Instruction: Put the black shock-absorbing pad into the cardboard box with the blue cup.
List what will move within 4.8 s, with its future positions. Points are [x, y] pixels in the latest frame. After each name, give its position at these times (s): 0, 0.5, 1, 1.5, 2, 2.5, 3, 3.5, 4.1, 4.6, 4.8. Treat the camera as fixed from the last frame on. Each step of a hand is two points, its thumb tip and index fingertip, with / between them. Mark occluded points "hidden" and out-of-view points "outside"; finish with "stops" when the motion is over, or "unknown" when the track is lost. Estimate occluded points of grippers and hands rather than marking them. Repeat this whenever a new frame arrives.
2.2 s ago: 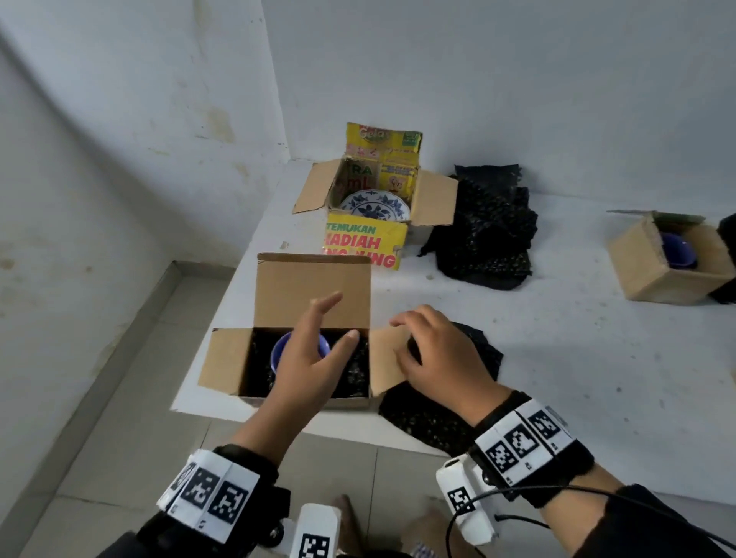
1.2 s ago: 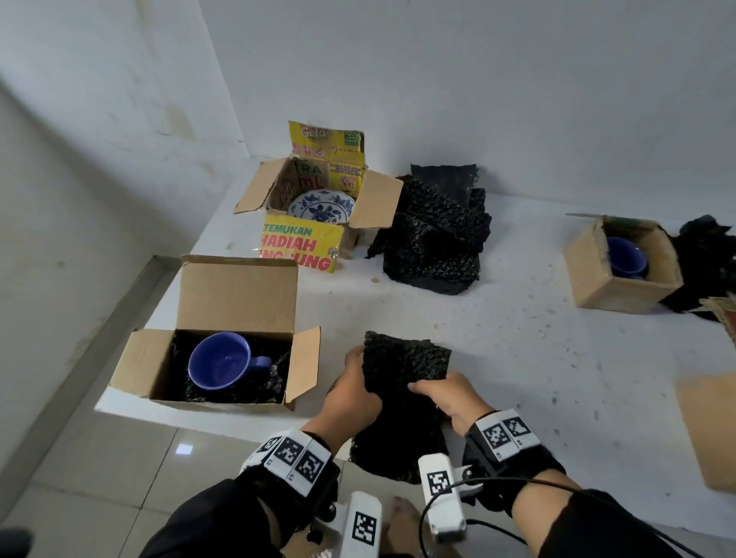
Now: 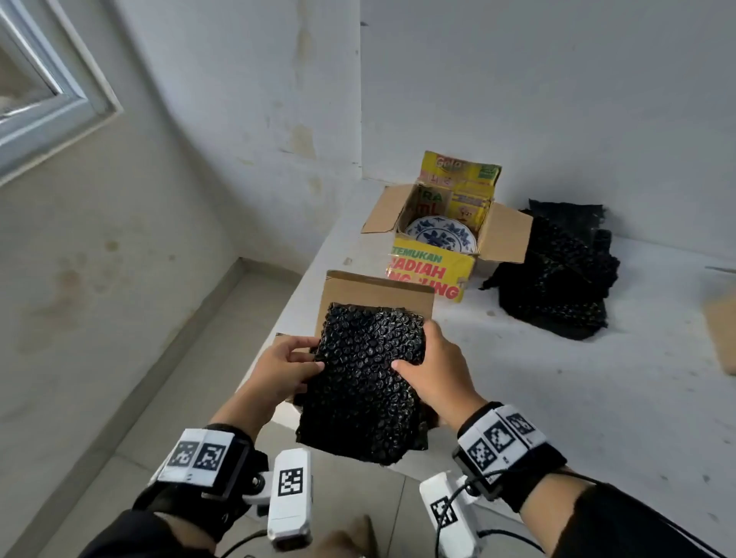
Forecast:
large black bubble-wrap pad: [365, 381] [352, 378] [349, 379] [354, 385] [359, 385] [366, 375] [363, 375] [360, 376] [357, 374] stops
brown cardboard box with hinged lid: [370, 345] [370, 345] [370, 345] [370, 345] [370, 345] [370, 345] [370, 345] [365, 362] [365, 363] stops
left hand: [321, 365]/[322, 344] [319, 366]/[318, 342] [307, 364]/[316, 337] [321, 347]/[323, 307] [323, 343]/[308, 315] [326, 354]/[323, 318] [312, 372]/[303, 333] [306, 366]/[315, 336] [310, 374]/[315, 340] [282, 343]/[320, 337] [287, 342]/[319, 336]
right hand: [392, 358]/[414, 330] [331, 403]/[341, 349] [325, 404]/[317, 374] [358, 395]/[400, 339] [386, 350]/[344, 347] [346, 412]/[337, 375] [341, 407]/[327, 374] [340, 407]/[325, 386] [397, 408]/[345, 377] [374, 402]/[374, 351] [359, 415]/[380, 357]

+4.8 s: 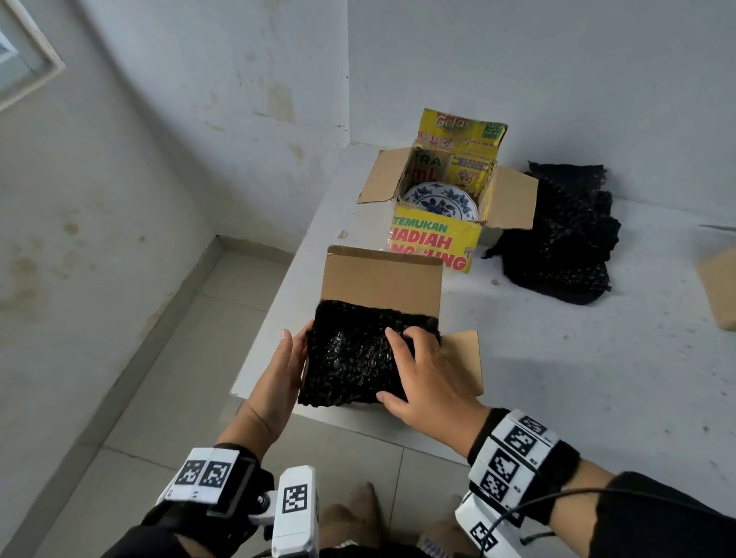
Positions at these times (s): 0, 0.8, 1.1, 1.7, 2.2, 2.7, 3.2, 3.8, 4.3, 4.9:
left hand: [292, 327]/[324, 317] [286, 329]/[322, 321] [286, 329]/[322, 322] [288, 328]/[323, 322] [290, 323]/[322, 321] [294, 326]/[322, 320] [309, 327]/[315, 323] [323, 332]/[315, 339] [321, 321]/[276, 306] [326, 317]/[316, 311]
right hand: [375, 398]/[391, 336] [342, 384]/[328, 344] [337, 389]/[333, 379] [341, 393]/[336, 335] [354, 382]/[340, 347] [385, 382]/[387, 349] [442, 358]/[447, 318] [371, 387]/[353, 327] [379, 388]/[357, 356] [381, 374]/[345, 351]

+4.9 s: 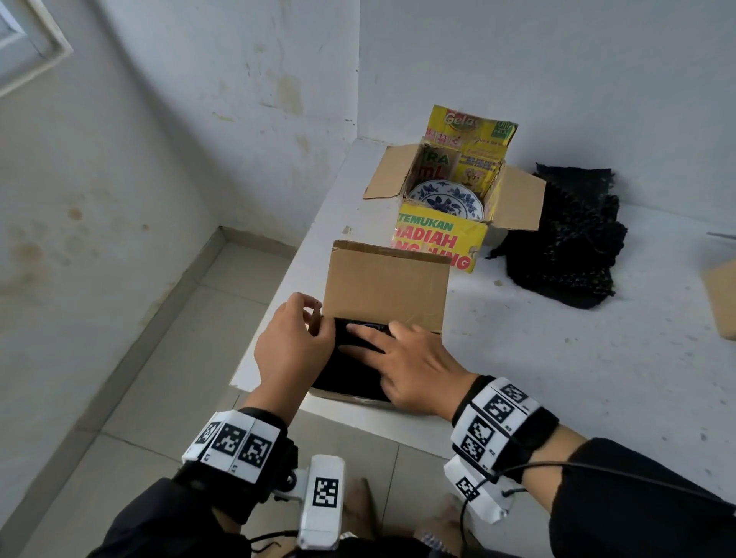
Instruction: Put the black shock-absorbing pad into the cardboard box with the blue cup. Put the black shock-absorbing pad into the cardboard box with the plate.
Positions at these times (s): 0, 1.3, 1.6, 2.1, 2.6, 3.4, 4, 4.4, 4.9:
left hand: [328, 311]/[318, 305] [327, 321]/[339, 311] [331, 342]/[343, 322] [332, 340]/[341, 321] [331, 338]/[321, 301] [322, 338]/[326, 314] [323, 364]/[323, 316] [325, 364]/[325, 318] [323, 355]/[324, 315]
right hand: [382, 371]/[346, 346] [377, 350]/[357, 335] [384, 338]/[367, 332] [408, 377]/[396, 356] [409, 371]/[447, 272] [441, 390]/[415, 354] [450, 398]/[404, 369] [394, 405]/[369, 366] [393, 393]/[369, 363]

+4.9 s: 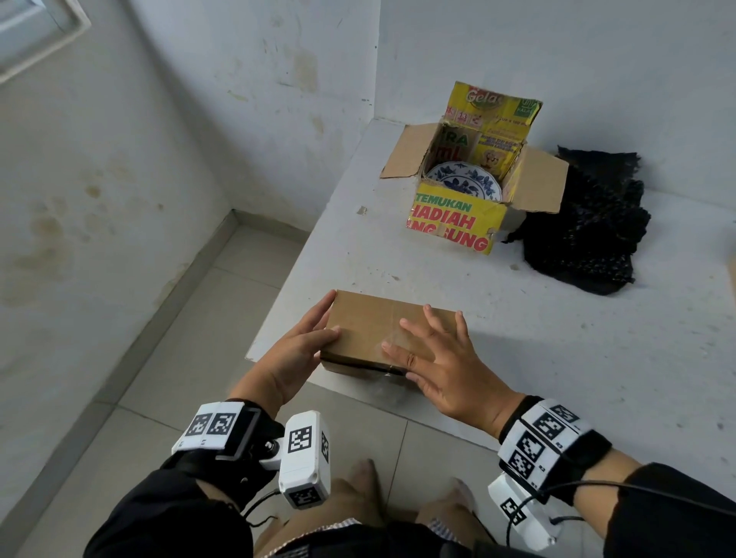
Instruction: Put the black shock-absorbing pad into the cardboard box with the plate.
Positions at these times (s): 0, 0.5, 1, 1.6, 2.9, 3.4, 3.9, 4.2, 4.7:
brown cardboard box with hinged lid: [389, 335] [390, 335] [391, 336] [391, 335] [388, 346] [359, 324] stops
left hand: [338, 331]/[339, 292] [341, 339]/[337, 295] [338, 337]/[337, 295] [342, 337]/[338, 294] [369, 314]/[389, 270] [555, 344]/[584, 304] [636, 279]/[651, 232] [630, 232]/[649, 192] [585, 221]/[603, 179]
right hand: [407, 370]/[384, 339] [409, 383]/[383, 344] [370, 389]/[375, 339] [372, 379]/[380, 317] [425, 399]/[414, 332] [571, 378]/[568, 348] [678, 320]/[665, 295] [642, 252]/[642, 216] [614, 216]/[609, 195]

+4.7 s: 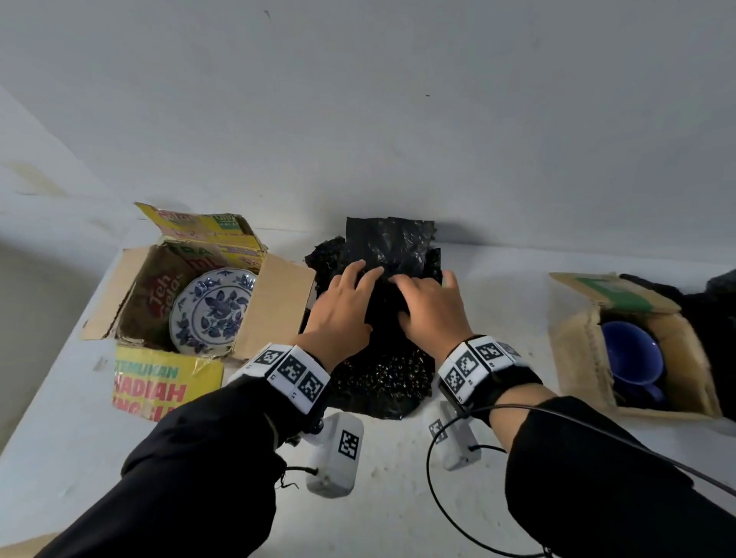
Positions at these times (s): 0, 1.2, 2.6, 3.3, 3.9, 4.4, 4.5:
small black bubble-wrap piece: [384, 293] [209, 270] [183, 270] [188, 267] [187, 269] [197, 280] [202, 278]
left hand: [366, 326]/[378, 268] [154, 286]/[177, 246] [133, 313]/[142, 279] [135, 314]/[141, 280] [139, 319]/[149, 283] stops
right hand: [402, 308]/[394, 281] [257, 260]/[238, 259] [195, 295]/[197, 284] [202, 287]/[204, 283] [197, 298]/[197, 290] [217, 301]/[226, 296] [226, 302]/[227, 299]

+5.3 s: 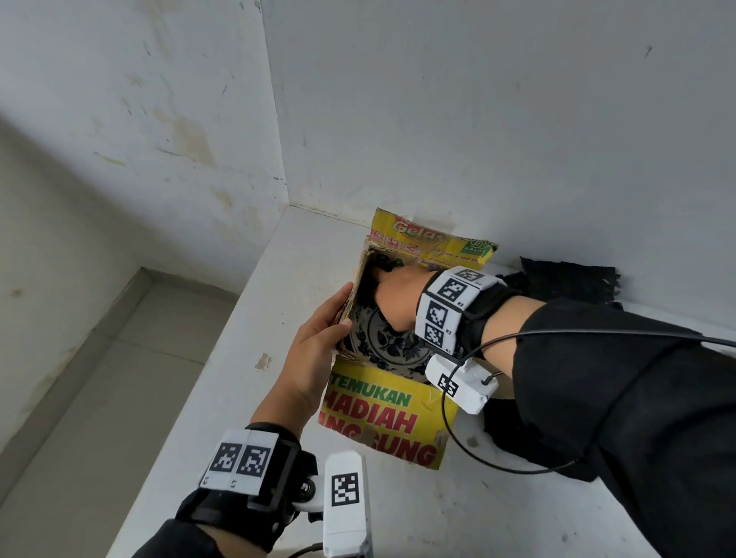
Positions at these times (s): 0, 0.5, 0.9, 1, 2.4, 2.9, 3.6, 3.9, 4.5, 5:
black bubble-wrap piece with smooth back: [569, 282] [569, 282] [569, 282] [569, 282] [676, 281] [531, 286] [438, 290] [438, 292] [438, 297] [442, 305]
left hand: [346, 326]/[359, 287] [345, 322]/[351, 284] [445, 309]/[435, 257] [534, 336]/[541, 283] [672, 264]/[687, 262] [444, 292]/[445, 260] [325, 299]/[362, 284] [346, 311]/[369, 281] [348, 319]/[361, 286] [349, 317]/[363, 283]
right hand: [391, 310]/[392, 306] [432, 286]/[389, 286] [562, 330]/[517, 314] [617, 346]/[577, 327] [714, 344]/outside [578, 280]/[542, 273] [431, 331]/[429, 301] [422, 334]/[425, 290] [431, 349]/[427, 304] [405, 355]/[375, 355]

